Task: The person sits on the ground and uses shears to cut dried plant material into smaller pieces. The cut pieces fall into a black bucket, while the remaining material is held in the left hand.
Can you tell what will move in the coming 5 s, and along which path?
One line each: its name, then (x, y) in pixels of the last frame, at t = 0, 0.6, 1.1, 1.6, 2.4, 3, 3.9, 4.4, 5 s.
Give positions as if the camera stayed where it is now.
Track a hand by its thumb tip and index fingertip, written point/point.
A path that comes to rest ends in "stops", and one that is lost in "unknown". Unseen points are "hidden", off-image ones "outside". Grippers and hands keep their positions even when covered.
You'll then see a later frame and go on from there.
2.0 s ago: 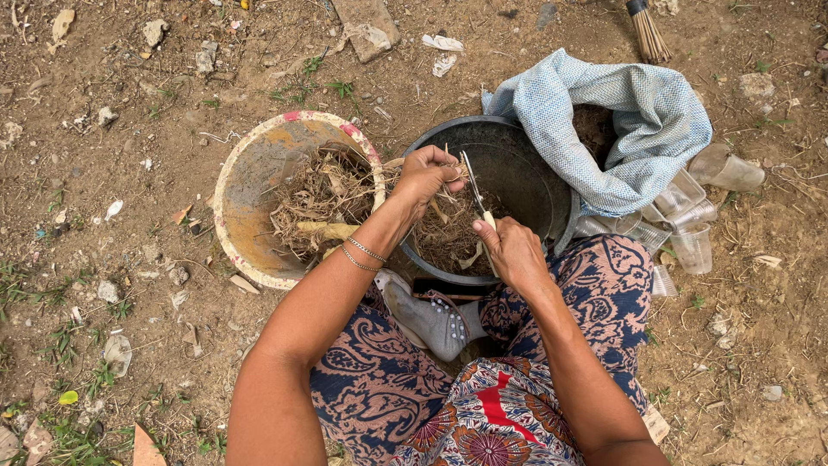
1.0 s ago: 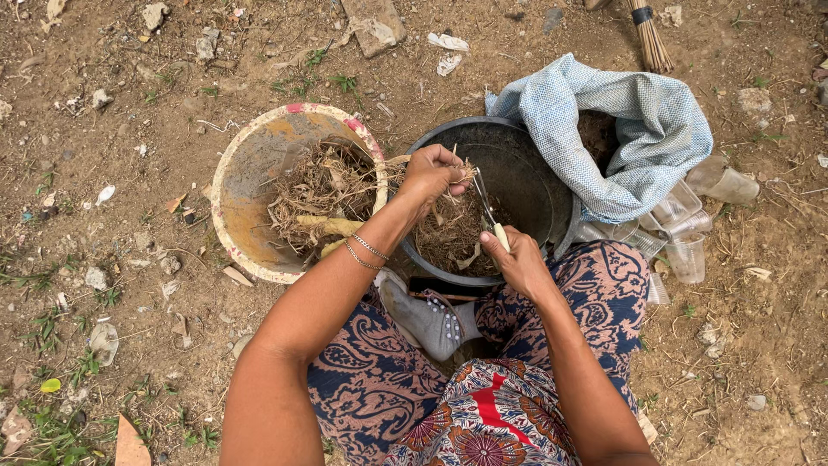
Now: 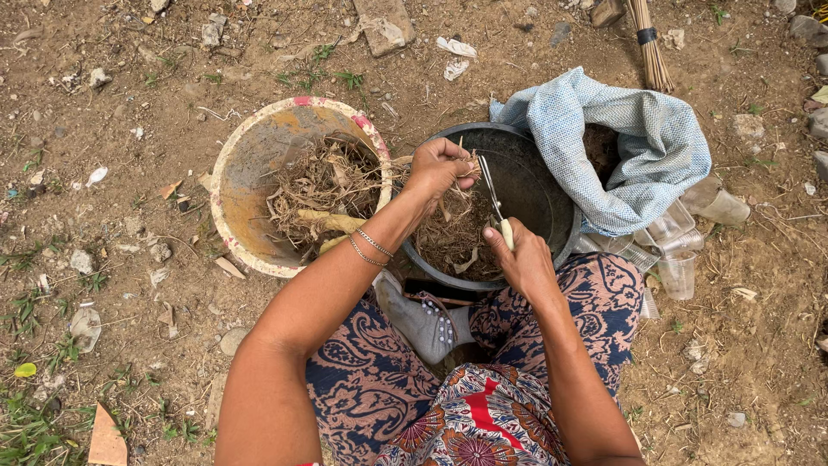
left hand: (469, 164)/(465, 157) (474, 166)/(470, 160) (474, 169)/(473, 162) (471, 165)/(464, 160) (474, 169)/(470, 162) (479, 175)/(476, 169) stops
right hand: (486, 229)/(498, 248) (484, 229)/(502, 249) (486, 230)/(502, 252) (491, 229)/(501, 256) (487, 231)/(503, 261) (490, 230)/(501, 261) (491, 235)/(501, 258) (490, 238)/(482, 243) (492, 241)/(475, 240)

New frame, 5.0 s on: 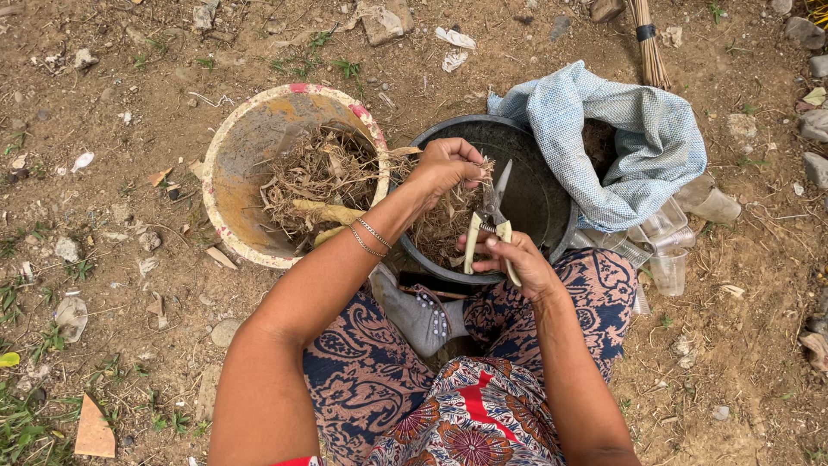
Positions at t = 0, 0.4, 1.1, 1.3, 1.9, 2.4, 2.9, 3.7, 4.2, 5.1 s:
bunch of dried plant stalks: (466, 170) (465, 165) (467, 167) (468, 165) (465, 169) (463, 169) (461, 164) (444, 164) (438, 171) (437, 176)
left hand: (478, 171)/(478, 162) (477, 168)/(477, 156) (482, 167)/(479, 161) (481, 167)/(479, 159) (480, 170)/(477, 163) (477, 170)/(475, 163) (473, 166)/(469, 160) (454, 163)/(452, 155) (450, 169)/(447, 162) (450, 172)/(448, 167)
right hand: (489, 238)/(472, 235) (500, 219)/(494, 250) (497, 222)/(502, 262) (502, 222)/(499, 258) (493, 227)/(504, 268) (491, 229)/(493, 263) (490, 224)/(473, 243) (481, 232)/(472, 246) (470, 231)/(479, 263) (469, 234)/(481, 253)

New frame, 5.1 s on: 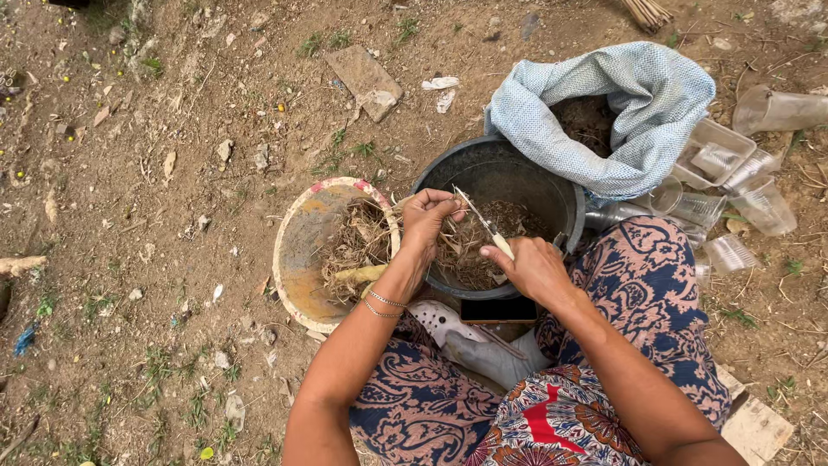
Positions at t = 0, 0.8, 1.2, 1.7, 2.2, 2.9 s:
bunch of dried plant stalks: (444, 210) (447, 212) (450, 210) (457, 210) (460, 198) (459, 198)
left hand: (454, 201)/(451, 198) (458, 205)/(456, 200) (466, 204)/(462, 200) (472, 204)/(466, 202) (472, 195)/(466, 193) (471, 193)/(465, 187)
right hand: (483, 251)/(511, 262) (483, 252)/(515, 268) (488, 254)/(516, 273) (492, 252)/(509, 263) (500, 234)/(499, 256) (493, 248)/(515, 241)

